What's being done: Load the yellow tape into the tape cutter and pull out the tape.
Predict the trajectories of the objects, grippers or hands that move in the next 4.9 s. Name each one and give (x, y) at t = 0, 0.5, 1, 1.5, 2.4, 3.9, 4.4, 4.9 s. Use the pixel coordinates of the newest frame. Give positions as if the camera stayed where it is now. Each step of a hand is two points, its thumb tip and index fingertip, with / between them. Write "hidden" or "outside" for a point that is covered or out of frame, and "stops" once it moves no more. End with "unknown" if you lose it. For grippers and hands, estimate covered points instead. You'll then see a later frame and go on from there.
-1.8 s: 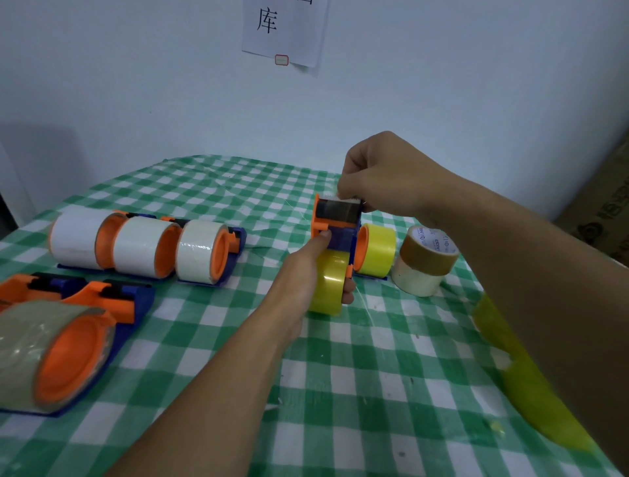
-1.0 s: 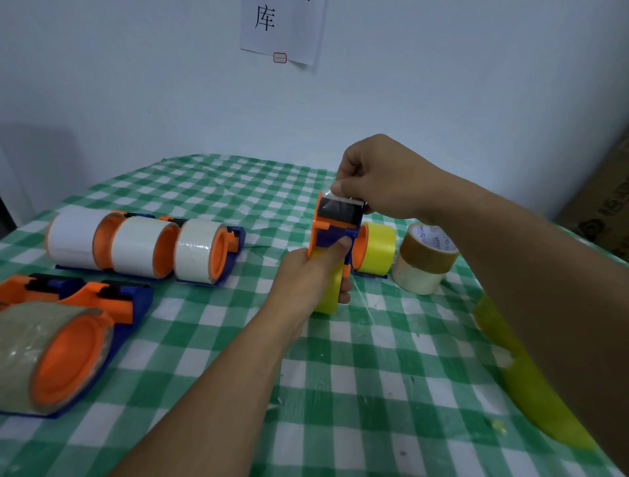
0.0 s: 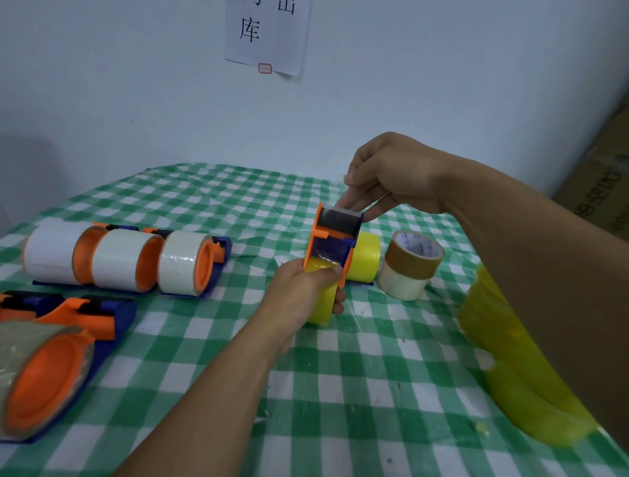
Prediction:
orange and blue tape cutter with yellow tape: (329, 258) (328, 255) (330, 256) (328, 254) (336, 266) (342, 272) (344, 266) (344, 265)
left hand: (340, 268)/(341, 273) (338, 267)/(339, 272) (341, 278)/(343, 272) (294, 243)/(315, 254) (329, 274)/(342, 259) (328, 280)/(347, 260) (330, 274)/(346, 255) (327, 281)/(346, 258)
right hand: (354, 183)/(352, 189) (346, 177)/(351, 189) (351, 178)/(355, 188) (354, 158)/(359, 171) (361, 165)/(363, 172) (364, 169)/(360, 175) (350, 208)/(347, 203) (357, 217)/(345, 207)

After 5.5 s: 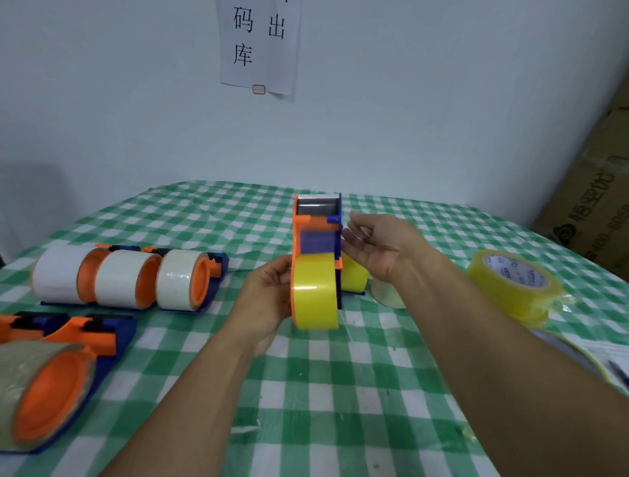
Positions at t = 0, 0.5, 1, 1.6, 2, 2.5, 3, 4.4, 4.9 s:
orange and blue tape cutter with yellow tape: (316, 261) (301, 246) (316, 259) (316, 261) (313, 260) (312, 263) stops
scrap of clear tape: (360, 234) (379, 236) (396, 233) (397, 234) (398, 238) (392, 238) (384, 241) (342, 309) (346, 308)
left hand: (303, 282)/(314, 262) (291, 265)/(290, 259) (295, 277)/(294, 268) (296, 271)/(295, 264) (295, 267)/(297, 261) (294, 267)/(298, 262) (303, 226)/(308, 235) (324, 302)/(334, 298) (337, 307)/(341, 310)
right hand: (345, 224)/(346, 223) (364, 204)/(366, 205) (378, 205)/(378, 205) (379, 205)/(381, 207) (379, 206)/(383, 209) (374, 206)/(378, 210) (365, 212)/(372, 217) (350, 316)/(338, 302) (350, 318)/(352, 304)

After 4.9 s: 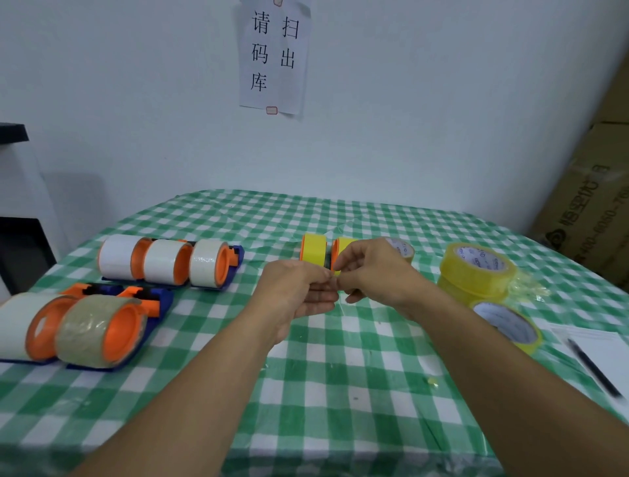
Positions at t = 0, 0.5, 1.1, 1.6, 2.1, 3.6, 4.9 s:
scrap of clear tape: (334, 278) (330, 278) (329, 275) (334, 275) (330, 272) (366, 275) (432, 379)
left hand: (327, 277)/(330, 280) (324, 276)/(329, 279) (324, 280)/(330, 282) (329, 275)/(334, 283) (323, 273)/(329, 280) (364, 275)/(369, 285) (393, 331)/(396, 335)
right hand: (337, 286)/(339, 276) (339, 279)/(332, 278) (332, 275)/(335, 278) (340, 277)/(342, 267) (337, 276)/(335, 267) (364, 276)/(367, 283) (435, 367)/(443, 371)

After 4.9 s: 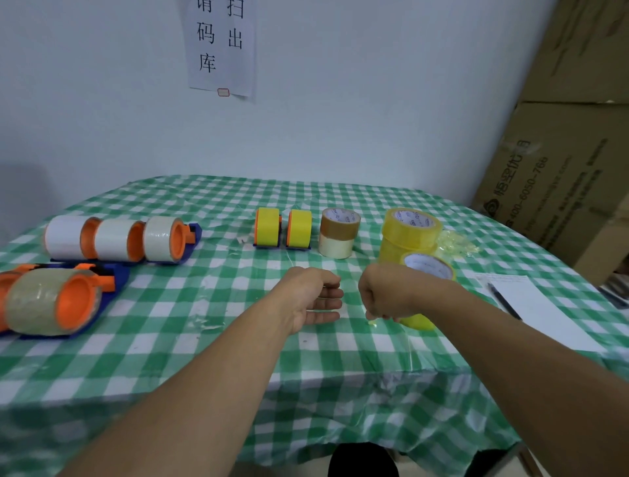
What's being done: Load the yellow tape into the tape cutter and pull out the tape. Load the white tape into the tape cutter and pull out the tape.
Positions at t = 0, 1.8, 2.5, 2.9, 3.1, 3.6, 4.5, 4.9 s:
orange and blue tape cutter: (181, 240) (181, 240) (182, 242) (181, 235) (183, 201) (225, 172) (271, 177) (277, 184)
white tape roll: (162, 239) (162, 239) (169, 220) (173, 209) (183, 205) (234, 199) (265, 204) (269, 213)
left hand: (336, 282)/(340, 286) (195, 234)/(193, 235) unknown
right hand: (374, 309)/(380, 312) (225, 252)/(239, 246) (183, 252)/(182, 251) (179, 231)/(181, 235) (193, 225)/(195, 222) (255, 193)/(261, 206) (286, 178)/(265, 198) (286, 188)/(273, 208)

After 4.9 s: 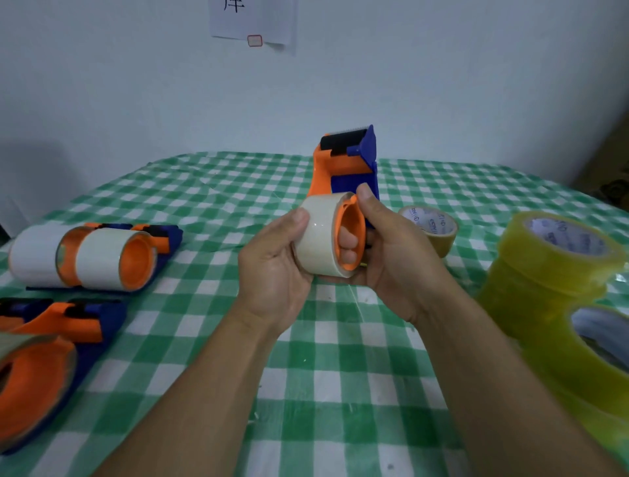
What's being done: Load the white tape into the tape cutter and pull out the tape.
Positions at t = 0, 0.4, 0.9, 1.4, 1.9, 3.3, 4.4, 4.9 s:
orange and blue tape cutter: (343, 184) (350, 186) (349, 187) (349, 191) (351, 184) (324, 186) (332, 185) (297, 172)
white tape roll: (327, 235) (333, 238) (338, 240) (346, 245) (344, 241) (336, 236) (356, 236) (372, 223)
left hand: (309, 215)/(350, 230) (317, 216)/(348, 235) (323, 217)/(341, 231) (331, 223)/(349, 228) (340, 222)/(352, 214) (291, 203)/(321, 209) (296, 203)/(325, 223) (267, 188)/(306, 206)
right hand: (356, 189)/(334, 224) (358, 193)/(333, 228) (358, 203)/(338, 223) (361, 215)/(344, 224) (372, 206)/(342, 215) (317, 285)/(331, 191) (333, 246)/(356, 203) (355, 235)/(375, 184)

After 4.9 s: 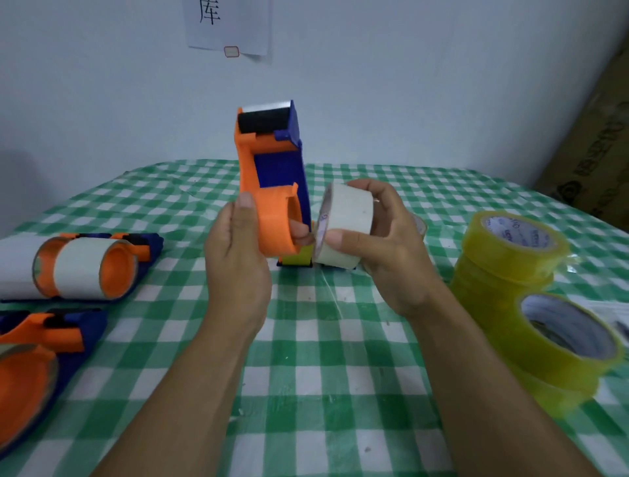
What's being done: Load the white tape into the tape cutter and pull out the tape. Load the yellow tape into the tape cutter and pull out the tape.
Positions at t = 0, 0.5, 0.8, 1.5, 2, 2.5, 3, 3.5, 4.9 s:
orange and blue tape cutter: (272, 180) (287, 195) (304, 199) (311, 204) (311, 206) (311, 209) (345, 224) (403, 271) (334, 222)
white tape roll: (344, 225) (357, 213) (371, 206) (400, 208) (397, 209) (397, 211) (409, 210) (409, 210) hidden
yellow tape roll: (560, 340) (560, 340) (560, 340) (560, 340) (560, 340) (560, 340) (560, 340) (628, 396) (414, 299)
left hand: (245, 195)/(282, 211) (267, 208)/(292, 221) (295, 232)/(309, 215) (301, 233)/(316, 216) (300, 235)/(316, 217) (303, 236)/(318, 216) (339, 236)/(359, 237) (394, 270)/(421, 285) (341, 227)/(355, 233)
right hand: (328, 236)/(347, 189) (346, 182)/(347, 184) (349, 185)/(380, 179) (377, 215)/(405, 196) (373, 213)/(399, 196) (368, 209)/(405, 183) (430, 211)/(452, 210) (509, 321)/(562, 312) (393, 207)/(391, 238)

